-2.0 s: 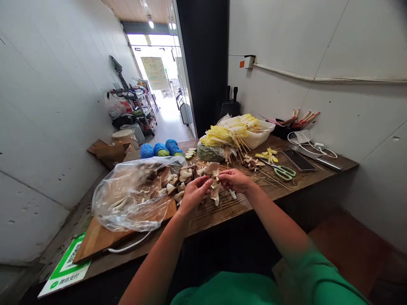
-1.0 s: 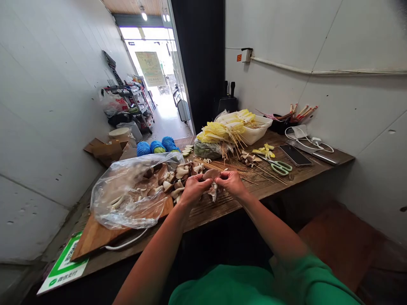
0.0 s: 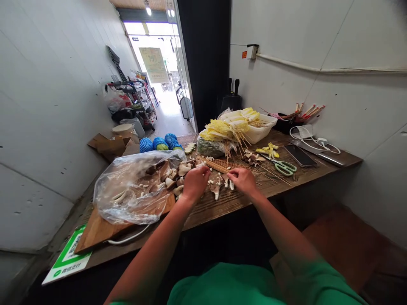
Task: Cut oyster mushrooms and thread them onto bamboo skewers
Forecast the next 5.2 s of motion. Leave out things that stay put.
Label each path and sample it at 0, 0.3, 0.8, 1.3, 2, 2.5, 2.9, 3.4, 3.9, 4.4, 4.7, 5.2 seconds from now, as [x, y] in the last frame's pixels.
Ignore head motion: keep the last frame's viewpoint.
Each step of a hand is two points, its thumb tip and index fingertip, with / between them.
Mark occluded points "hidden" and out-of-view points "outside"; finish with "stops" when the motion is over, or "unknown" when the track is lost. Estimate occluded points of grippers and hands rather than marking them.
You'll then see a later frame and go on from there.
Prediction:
oyster mushroom: hidden hidden [201, 178] [212, 172] [224, 170] [216, 177] hidden hidden hidden hidden hidden hidden
oyster mushroom: hidden hidden hidden hidden hidden hidden [194, 181] [207, 179] [211, 179] [221, 177] [220, 179] hidden
left hand: [211, 172]/[210, 170] [188, 173]/[189, 173] [202, 182]/[201, 180] [215, 176]/[210, 178] [215, 172]/[211, 173] [194, 168]/[193, 164] [183, 177]/[183, 174] [207, 179]/[205, 178] [215, 184]/[214, 184] [218, 180]/[213, 176] [194, 167]/[193, 166] [192, 181]/[192, 181]
right hand: [225, 176]/[226, 178] [199, 195]/[201, 186] [205, 178]/[200, 174] [213, 177]/[215, 180] [226, 167]/[225, 175] [216, 179]/[218, 180] [198, 189]/[197, 192] [207, 181]/[206, 184] [215, 184]/[215, 185] [222, 176]/[225, 180] [218, 174]/[220, 174] [200, 182]/[202, 185]

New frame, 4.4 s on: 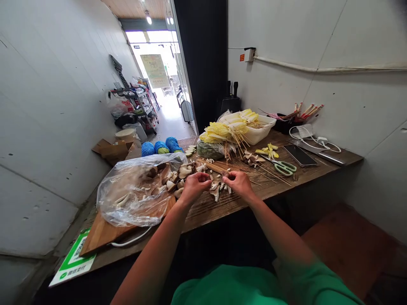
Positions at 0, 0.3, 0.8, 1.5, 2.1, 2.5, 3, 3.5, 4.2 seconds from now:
oyster mushroom: hidden hidden [197, 181] [209, 179] [215, 186] [221, 178] hidden hidden hidden
oyster mushroom: hidden hidden hidden hidden hidden hidden [203, 178] [209, 171] [208, 178]
left hand: [217, 182]/[213, 179] [193, 170]/[193, 169] [191, 184]/[192, 184] [212, 183]/[209, 183] [216, 188]/[213, 187] [208, 180]/[205, 176] [190, 183]/[190, 180] [196, 183]/[196, 178] [210, 182]/[209, 181]
right hand: [222, 178]/[225, 182] [218, 177]/[219, 177] [200, 185]/[203, 188] [211, 183]/[209, 184] [215, 185]/[218, 189] [222, 176]/[224, 181] [205, 181]/[209, 178] [210, 173]/[212, 174] [211, 181]/[209, 182]

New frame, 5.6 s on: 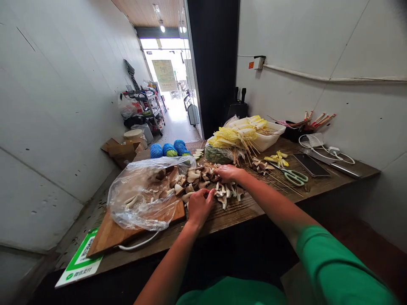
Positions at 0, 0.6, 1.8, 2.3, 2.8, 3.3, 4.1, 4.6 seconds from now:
oyster mushroom: [216, 173] [220, 180] [222, 185] [223, 191] [224, 190] hidden hidden hidden
oyster mushroom: hidden hidden hidden hidden hidden hidden [194, 192] [209, 188]
left hand: [215, 190]/[214, 196] [221, 186]/[221, 183] [224, 188]/[223, 190] [224, 188]/[221, 190] [218, 184]/[215, 185] [223, 186]/[222, 181] [193, 200]/[194, 197] [212, 188]/[211, 188]
right hand: [222, 181]/[216, 179] [223, 178]/[219, 178] [224, 190]/[225, 190] [223, 187]/[224, 191] [229, 181]/[231, 185] [224, 176]/[226, 176] [198, 193]/[201, 199] [212, 190]/[210, 190]

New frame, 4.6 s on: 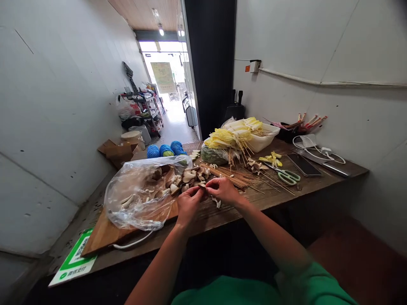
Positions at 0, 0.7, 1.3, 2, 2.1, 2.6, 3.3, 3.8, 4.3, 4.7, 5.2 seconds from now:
oyster mushroom: [203, 187] [210, 184] [213, 187] [215, 189] [215, 189] [216, 190] [224, 183] hidden hidden hidden hidden
oyster mushroom: hidden hidden hidden hidden hidden hidden hidden [188, 191] [193, 192] [201, 193] [205, 204]
left hand: [206, 188]/[205, 187] [214, 186]/[214, 186] [217, 190]/[215, 192] [217, 192]/[215, 193] [217, 192]/[215, 193] [219, 189]/[213, 191] [214, 185]/[211, 187] [224, 231]/[221, 241] [205, 220]/[205, 211] [207, 197]/[206, 194] [210, 206]/[205, 201]
right hand: [206, 189]/[204, 189] [214, 186]/[212, 187] [216, 188]/[217, 193] [217, 190]/[217, 193] [217, 190]/[217, 193] [217, 190]/[219, 192] [224, 176]/[223, 181] [198, 196]/[197, 195] [196, 196]/[195, 193] [208, 199]/[205, 192] [287, 177]/[285, 170]

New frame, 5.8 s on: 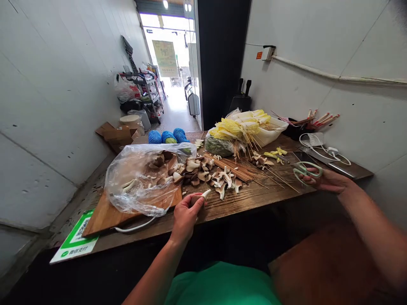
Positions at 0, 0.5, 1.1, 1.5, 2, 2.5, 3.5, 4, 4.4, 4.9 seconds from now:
green-handled scissors: [303, 171] [237, 209] [181, 204] [181, 198] [157, 187] [154, 188] stops
oyster mushroom: [200, 197] [190, 188] [147, 192] [145, 192] [146, 189] [181, 186] [216, 176] [218, 176] hidden hidden
oyster mushroom: hidden hidden hidden hidden hidden hidden hidden hidden [174, 175] [188, 165]
left hand: [205, 198]/[203, 194] [194, 189]/[191, 188] [152, 190]/[150, 189] [153, 191]/[150, 189] [154, 189]/[146, 186] [189, 191]/[184, 185] [219, 182]/[213, 186] [213, 188]/[212, 183] [200, 200]/[203, 201] [178, 191]/[178, 185]
right hand: [307, 164]/[297, 170] [233, 214]/[225, 209] [171, 214]/[177, 212] [172, 203]/[179, 204] [162, 190]/[165, 183] [192, 183]/[186, 183] [218, 180]/[221, 185] [220, 175]/[224, 177] [179, 181]/[177, 183] [192, 160]/[194, 166]

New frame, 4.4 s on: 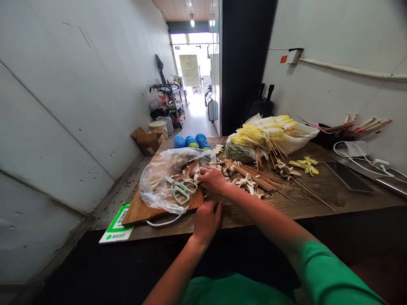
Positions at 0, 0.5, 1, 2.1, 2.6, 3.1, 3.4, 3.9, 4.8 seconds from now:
oyster mushroom: [198, 176] [212, 168] [206, 180] [225, 190] [215, 181] hidden hidden hidden hidden
oyster mushroom: hidden hidden hidden hidden hidden [216, 165] [214, 168] [219, 188] [231, 202]
left hand: [222, 204]/[224, 205] [203, 193]/[202, 187] [210, 187]/[207, 185] [227, 195]/[226, 196] [220, 184]/[218, 183] [225, 195]/[224, 194] [217, 189]/[216, 185] [223, 192]/[220, 189] [229, 199]/[225, 202]
right hand: [202, 183]/[200, 184] [216, 164]/[217, 170] [209, 182]/[208, 182] [228, 195]/[227, 196] [243, 181]/[243, 184] [218, 172]/[217, 170] [215, 169]/[216, 173] [223, 195]/[223, 194] [235, 197]/[235, 201]

